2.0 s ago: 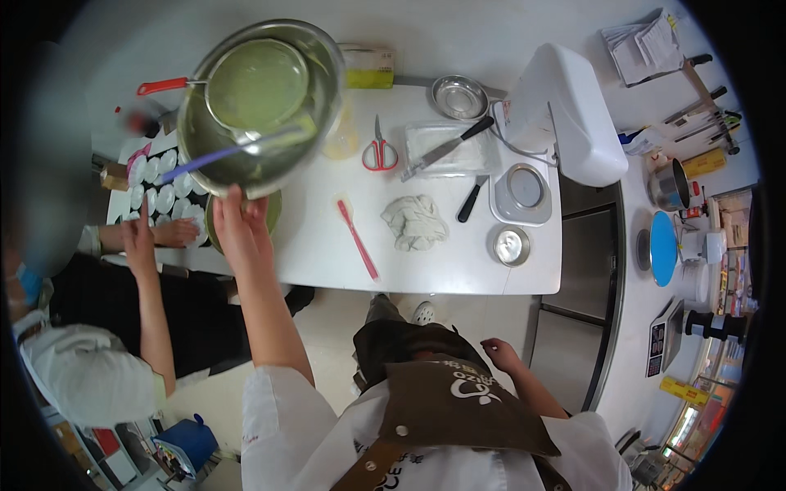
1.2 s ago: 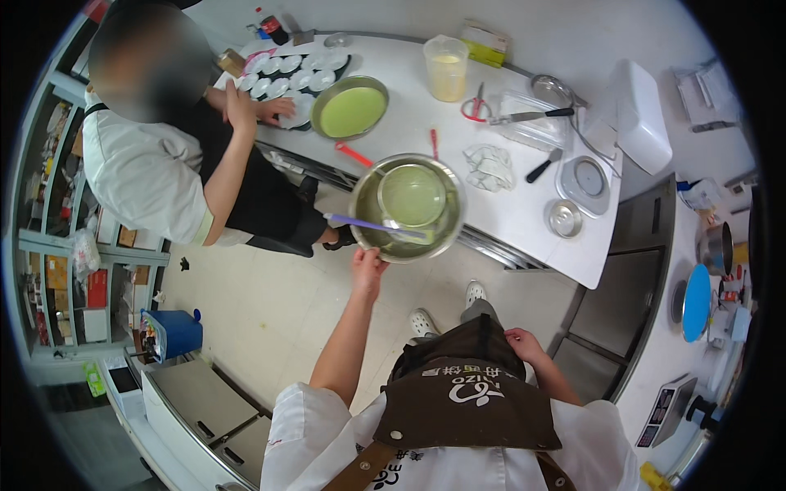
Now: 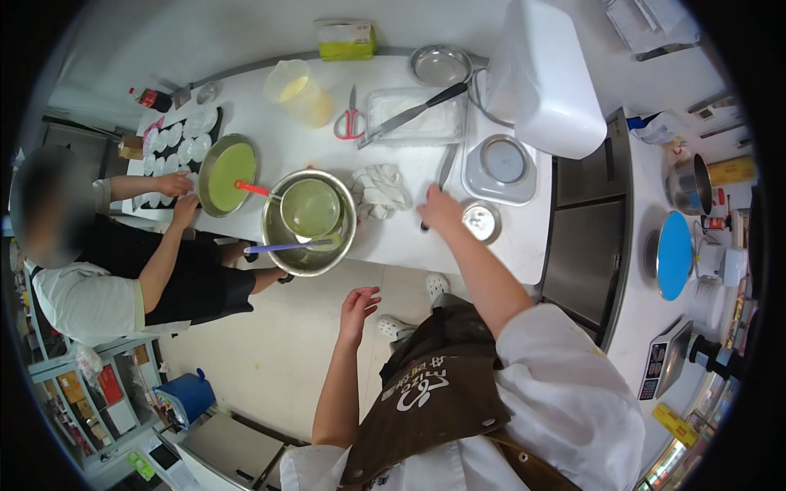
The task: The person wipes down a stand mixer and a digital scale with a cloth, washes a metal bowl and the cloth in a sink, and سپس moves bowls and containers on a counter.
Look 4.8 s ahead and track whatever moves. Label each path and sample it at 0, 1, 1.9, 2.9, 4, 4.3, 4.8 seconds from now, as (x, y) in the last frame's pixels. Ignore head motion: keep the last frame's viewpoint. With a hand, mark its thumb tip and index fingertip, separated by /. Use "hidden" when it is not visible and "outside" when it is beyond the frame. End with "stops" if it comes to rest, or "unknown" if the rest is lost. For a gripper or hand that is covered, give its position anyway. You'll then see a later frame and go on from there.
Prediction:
shorter black-handled palette knife: (440, 184) (354, 257) (313, 312) hidden (321, 381) (325, 374) (327, 374)
long black-handled palette knife: (413, 114) (416, 141) (308, 326) (317, 312) (327, 391) (336, 391) (342, 391)
shallow steel dish: (441, 66) (441, 66) (441, 64) (382, 262) (364, 365) (368, 357) (371, 353)
small steel bowl: (479, 222) (479, 222) (479, 222) (479, 222) (479, 222) (417, 189) (325, 141)
left hand: (366, 292)/(372, 290) (370, 259)/(385, 253) (333, 325)/(342, 329) (331, 306)/(342, 306) (345, 386)/(345, 380) (355, 385)/(353, 378) (361, 383)/(358, 377)
right hand: (422, 208)/(430, 196) (449, 160)/(441, 149) (463, 81)/(462, 74) (434, 245)/(431, 229) (436, 169)/(442, 163) (432, 178)/(434, 172) (349, 136)/(353, 133)

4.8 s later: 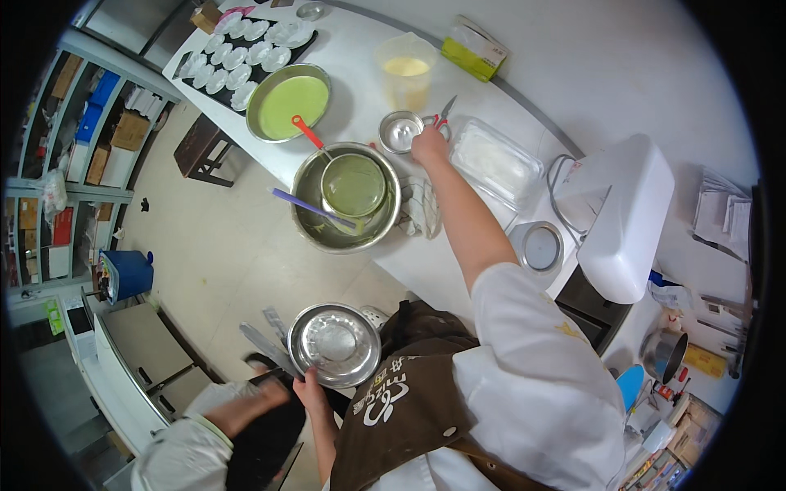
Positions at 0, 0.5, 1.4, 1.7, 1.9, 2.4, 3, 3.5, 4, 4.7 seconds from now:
shorter black-handled palette knife: (289, 347) (276, 340) (273, 343) (278, 340) (279, 341) (278, 335) (281, 346) (279, 332) (282, 342) (289, 395)
long black-handled palette knife: (291, 366) (285, 366) (282, 369) (288, 366) (288, 368) (288, 361) (291, 374) (287, 361) (292, 370) (305, 416)
shallow steel dish: (334, 345) (319, 339) (311, 346) (320, 342) (323, 344) (320, 334) (325, 344) (320, 336) (314, 341) (311, 379)
pink spatula: hidden hidden (447, 207) (397, 127) (392, 123) (402, 134) stops
red-handled scissors: (438, 120) (438, 120) (438, 120) (438, 120) (438, 120) (438, 120) (440, 130) (449, 207) stops
crumpled white cloth: (419, 206) (419, 206) (419, 206) (419, 206) (419, 206) (419, 206) (419, 206) (445, 258) stops
green and silver pouch: (474, 50) (474, 50) (474, 50) (474, 50) (474, 50) (474, 50) (474, 50) (474, 50) (474, 50) (490, 53)
left hand: (311, 366)/(310, 358) (302, 364)/(303, 357) (298, 366)/(301, 360) (304, 363)/(306, 357) (307, 365)/(309, 359) (306, 358)/(309, 353) (310, 370)/(310, 362) (306, 359)/(309, 354) (301, 366)/(304, 366) (313, 411)/(317, 410)
right hand: (422, 138)/(426, 138) (406, 238)/(409, 227) (461, 233)/(463, 225) (426, 162)/(424, 143) (411, 158)/(411, 133) (480, 184)/(484, 152) (439, 158)/(439, 150) (464, 232)/(467, 229) (509, 87)/(514, 93) (503, 39)/(509, 42)

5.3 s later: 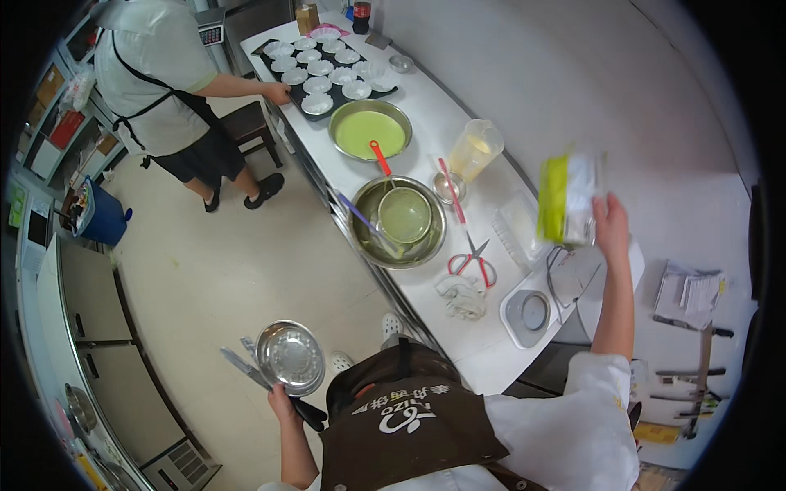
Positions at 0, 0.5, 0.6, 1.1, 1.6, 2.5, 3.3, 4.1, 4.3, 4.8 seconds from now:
shorter black-handled palette knife: (262, 366) (245, 355) (245, 354) (251, 357) (249, 346) (247, 346) (248, 346) (247, 340) (249, 342) (258, 338)
long black-handled palette knife: (270, 387) (251, 375) (249, 376) (258, 378) (253, 368) (252, 369) (252, 369) (248, 365) (251, 364) (259, 355)
shallow steel dish: (290, 357) (275, 353) (275, 349) (278, 351) (277, 344) (278, 346) (279, 348) (277, 342) (279, 340) (289, 333)
green and silver pouch: (571, 199) (453, 328) (452, 327) (455, 315) (455, 323) (456, 329) stops
left hand: (277, 384)/(281, 382) (263, 375)/(268, 373) (263, 373)/(268, 372) (269, 374)/(275, 373) (267, 368)/(273, 368) (266, 368)/(273, 367) (265, 370)/(272, 370) (262, 364)/(269, 365) (263, 364)/(267, 366) (271, 357)/(275, 350)
right hand: (592, 197)/(596, 194) (468, 332)/(474, 333) (464, 326)/(470, 324) (460, 311)/(466, 309) (468, 332)/(473, 330) (466, 332)/(469, 329) (474, 343)/(479, 342) (478, 366)/(487, 366) (471, 351)/(477, 350) (459, 326)/(466, 326)

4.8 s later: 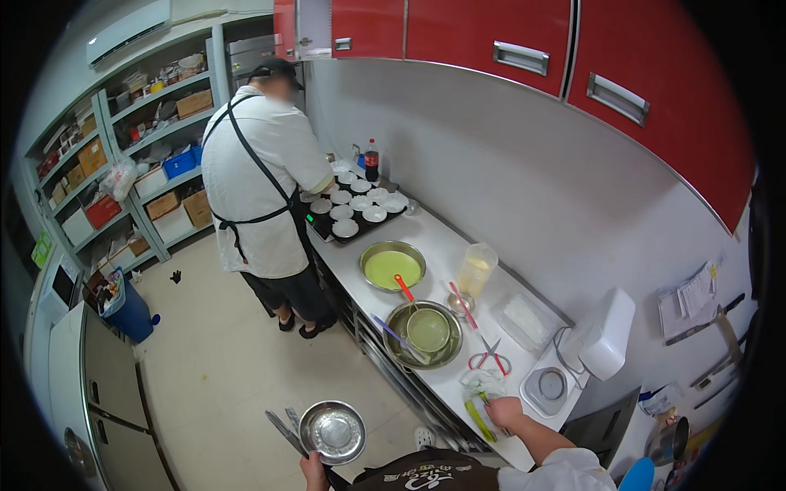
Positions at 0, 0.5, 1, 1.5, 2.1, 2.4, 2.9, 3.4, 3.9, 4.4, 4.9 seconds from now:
shorter black-handled palette knife: (302, 436) (290, 444) (276, 437) (264, 412) (205, 367) (184, 353) hidden hidden hidden (188, 477) hidden
long black-handled palette knife: (302, 450) (292, 460) (276, 455) (262, 427) (203, 382) (186, 371) hidden hidden hidden (200, 485) hidden
shallow steel dish: (332, 432) (317, 439) (303, 436) (290, 409) (226, 368) (208, 356) hidden hidden hidden (180, 449) hidden
green and silver pouch: (485, 415) (490, 416) (488, 419) (496, 416) (455, 322) (330, 125) (309, 24) hidden hidden hidden hidden
left hand: (315, 452)/(317, 447) (304, 459)/(306, 453) (288, 453)/(291, 450) (273, 428)/(276, 425) (213, 382)/(217, 381) (195, 371)/(203, 377) (197, 366)/(207, 371) (194, 322)/(201, 326) (191, 322)/(195, 325) (194, 470)/(198, 470) unknown
right hand: (485, 409)/(493, 409) (502, 427)/(513, 429) (504, 440)/(513, 446) (513, 408)/(520, 413) (488, 310)/(499, 320) (354, 91)/(355, 100) (325, 8)/(323, 14) (345, 12)/(351, 13) (266, 53)/(260, 42) (187, 381)/(183, 389) (209, 479)/(211, 482)

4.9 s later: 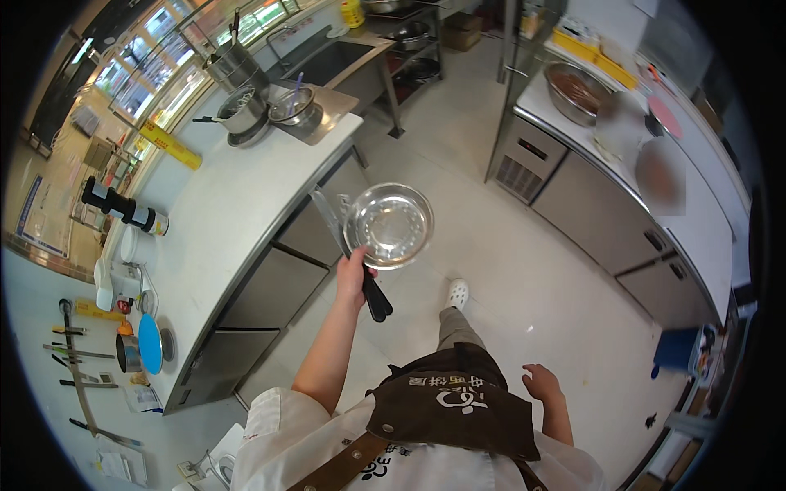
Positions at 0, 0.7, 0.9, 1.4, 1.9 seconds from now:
shorter black-handled palette knife: (354, 239) (289, 168) (276, 153) (252, 124) (229, 110)
long black-handled palette knife: (346, 252) (286, 132) (287, 134) (251, 130) (227, 108)
shallow steel dish: (388, 226) (290, 107) stops
left hand: (363, 247)/(368, 253) (286, 118)/(291, 126) (290, 120)/(293, 126) (262, 121)/(262, 124) (231, 106)/(235, 110)
right hand: (523, 374)/(523, 364) (419, 142)/(416, 140) (407, 131)/(404, 132) (380, 111)/(376, 115) (393, 103)/(390, 106)

